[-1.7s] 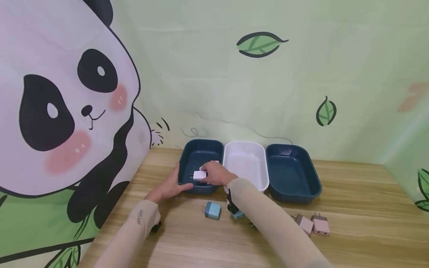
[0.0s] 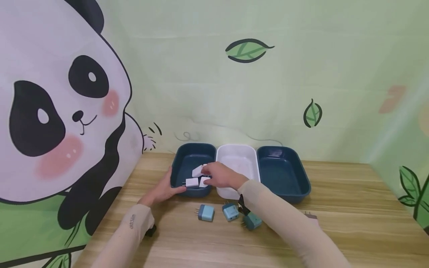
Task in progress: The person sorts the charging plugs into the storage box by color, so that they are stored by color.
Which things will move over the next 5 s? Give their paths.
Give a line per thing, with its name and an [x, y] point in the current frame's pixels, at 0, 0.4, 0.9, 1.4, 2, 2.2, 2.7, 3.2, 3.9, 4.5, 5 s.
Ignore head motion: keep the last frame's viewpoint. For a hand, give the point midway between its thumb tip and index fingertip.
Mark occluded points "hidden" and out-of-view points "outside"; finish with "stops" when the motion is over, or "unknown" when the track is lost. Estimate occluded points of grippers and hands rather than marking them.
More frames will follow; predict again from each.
blue charging plug: [206, 213] [206, 213] [206, 213] [206, 213] [206, 213] [206, 213] [206, 212] [206, 213] [212, 211] [216, 191] [219, 178]
left hand: [183, 170] [182, 170] [189, 172] [203, 181] [213, 202] [213, 203] [209, 205] [208, 207] [212, 206] [217, 188] [219, 175]
right hand: [201, 175] [205, 176] [218, 181] [233, 180] [244, 175] stops

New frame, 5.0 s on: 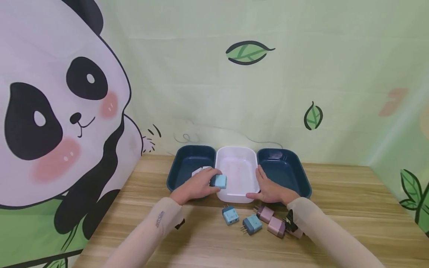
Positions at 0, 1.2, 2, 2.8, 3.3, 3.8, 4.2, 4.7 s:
blue charging plug: [219, 181] [227, 175] [231, 182] [230, 187] stops
left hand: [219, 178] [226, 173] [229, 179] [228, 183] [229, 178] [227, 187] [227, 205] [228, 211]

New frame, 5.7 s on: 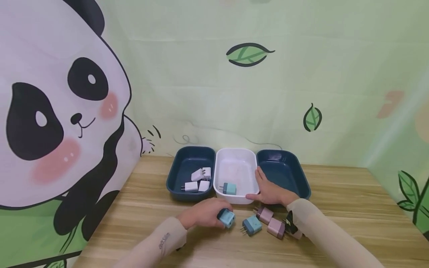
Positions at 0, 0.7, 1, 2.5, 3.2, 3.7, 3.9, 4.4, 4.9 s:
blue charging plug: [227, 217] [224, 185] [223, 174] [226, 171] [227, 173] [229, 177] stops
left hand: [225, 212] [223, 183] [223, 173] [225, 168] [226, 170] [225, 170] [225, 171] [220, 177] [224, 185]

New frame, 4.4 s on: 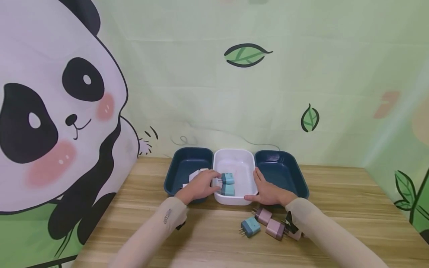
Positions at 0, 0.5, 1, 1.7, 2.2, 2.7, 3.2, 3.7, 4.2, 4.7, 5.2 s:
blue charging plug: [251, 227] [251, 227] [251, 227] [251, 227] [251, 226] [252, 227] [251, 227] [246, 222] [236, 205] [234, 184] [234, 181]
left hand: [219, 178] [222, 186] [229, 199] [240, 215] [245, 219] [247, 219] [248, 220] [242, 216] [234, 201] [231, 182] [232, 179]

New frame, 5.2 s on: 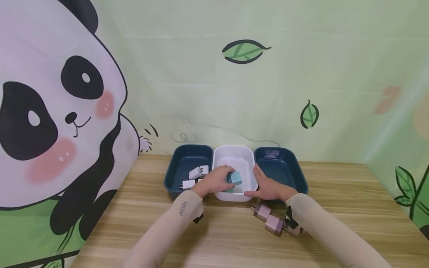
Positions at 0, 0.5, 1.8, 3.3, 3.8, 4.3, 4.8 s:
blue charging plug: [234, 178] [238, 181] [242, 186] stops
left hand: [232, 176] [234, 178] [238, 180] [247, 205] [259, 206] stops

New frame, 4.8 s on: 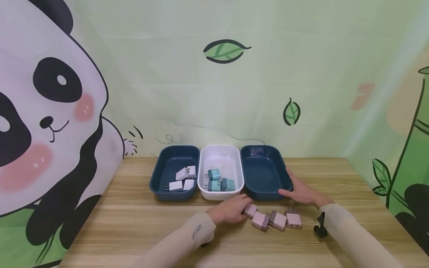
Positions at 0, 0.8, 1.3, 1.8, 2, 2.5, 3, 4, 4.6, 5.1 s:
pink charging plug: [249, 211] [248, 201] [250, 184] [252, 176] [255, 176] [258, 178] [259, 180] [259, 185] stops
left hand: [245, 203] [244, 197] [247, 180] [248, 174] [251, 174] [253, 174] [254, 177] [250, 180] [255, 207] [256, 215]

